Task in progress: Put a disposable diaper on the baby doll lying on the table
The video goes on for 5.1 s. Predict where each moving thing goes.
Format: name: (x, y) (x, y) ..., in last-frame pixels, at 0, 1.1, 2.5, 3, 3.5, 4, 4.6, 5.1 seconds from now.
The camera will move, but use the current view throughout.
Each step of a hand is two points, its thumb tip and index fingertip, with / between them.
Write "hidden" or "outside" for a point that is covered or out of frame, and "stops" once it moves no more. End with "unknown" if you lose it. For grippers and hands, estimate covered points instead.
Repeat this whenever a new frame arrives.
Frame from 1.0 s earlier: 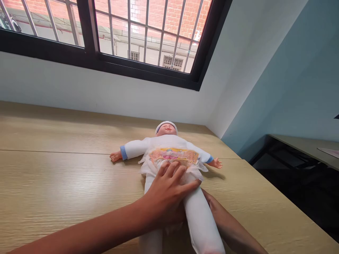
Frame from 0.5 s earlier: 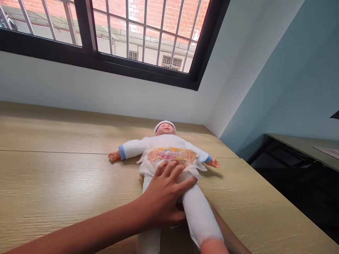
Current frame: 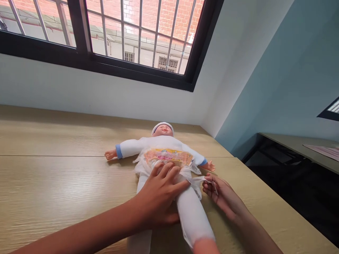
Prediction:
white disposable diaper with colorful waistband: (168, 164) (169, 180) (170, 180) (170, 179) (170, 180) (168, 178) (166, 180) (165, 180)
left hand: (185, 215)/(189, 190) (192, 237)/(195, 215) (183, 241)/(191, 217) (185, 243)/(192, 217) (180, 239)/(191, 217) (195, 237)/(199, 202) (194, 228)/(200, 192) (202, 228)/(193, 193)
right hand: (205, 173)/(207, 178) (197, 180)/(201, 176) (202, 188)/(204, 191) (202, 186)/(199, 187) (202, 182)/(199, 188) (196, 179)/(195, 186) (200, 175)/(196, 175) (211, 171)/(209, 168)

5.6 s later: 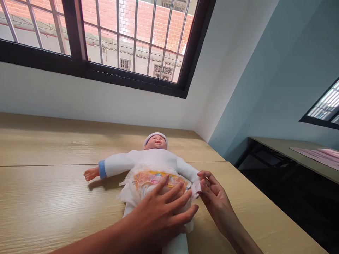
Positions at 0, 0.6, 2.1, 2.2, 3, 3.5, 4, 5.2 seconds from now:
left hand: (185, 227)/(197, 210) (186, 223)/(191, 203) (186, 220)/(190, 193) (186, 218)/(192, 193) (190, 220)/(190, 202) (189, 225)/(187, 201) (192, 231)/(192, 207) (189, 229)/(188, 213)
right hand: (201, 181)/(199, 177) (196, 200)/(191, 180) (197, 189)/(194, 179) (196, 190)/(194, 179) (193, 194)/(190, 183) (205, 183)/(209, 179) (201, 185)/(207, 184) (174, 160)/(170, 154)

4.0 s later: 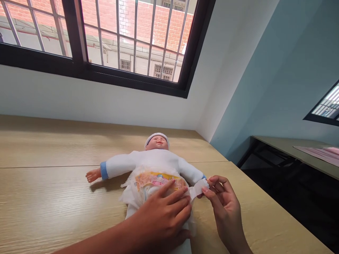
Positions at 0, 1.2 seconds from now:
left hand: (195, 232)/(195, 208) (191, 231)/(190, 214)
right hand: (203, 185)/(209, 184) (176, 161)/(172, 154)

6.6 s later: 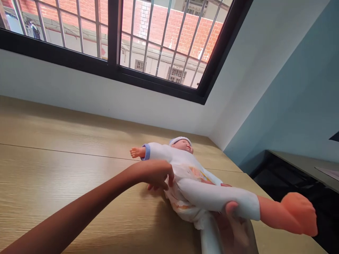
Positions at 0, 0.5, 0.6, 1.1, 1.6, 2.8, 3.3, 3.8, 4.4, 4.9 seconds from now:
left hand: (162, 189)/(171, 191) (163, 193)/(163, 192) (162, 192)/(159, 189) (160, 202)/(162, 204) (169, 213)/(175, 205) (152, 179)/(164, 177) (175, 180)/(176, 168) (176, 171)/(180, 162) (171, 174)/(177, 155) (176, 176)/(179, 173)

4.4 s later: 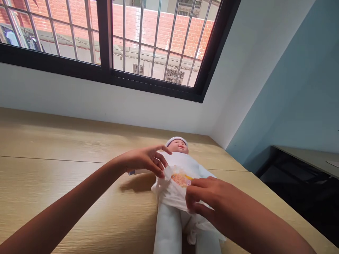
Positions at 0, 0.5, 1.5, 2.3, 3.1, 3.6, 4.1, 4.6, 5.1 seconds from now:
white disposable diaper with colorful waistband: (183, 195) (185, 196) (186, 199) (184, 198) (190, 203) (184, 201) (183, 200) (181, 199) (182, 198)
left hand: (164, 179)/(172, 157) (168, 181)/(172, 177) (189, 170)/(181, 170) (182, 184)/(178, 174) (183, 185)/(192, 195) (179, 190)/(179, 187) (186, 194)/(176, 191) (187, 185)/(173, 184) (184, 183)/(173, 177)
right hand: (190, 201)/(193, 216) (185, 169)/(181, 171) (182, 172)/(182, 168) (190, 182)/(185, 178) (211, 183)/(212, 181) (197, 198)/(199, 188) (197, 194)/(203, 191) (192, 186)/(199, 187) (198, 184)/(196, 178)

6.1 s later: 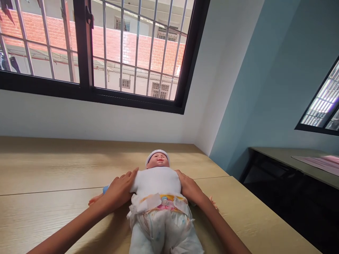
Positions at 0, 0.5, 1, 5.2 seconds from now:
left hand: (130, 190)/(137, 172) (138, 187)/(143, 170) (141, 182)/(144, 181) unknown

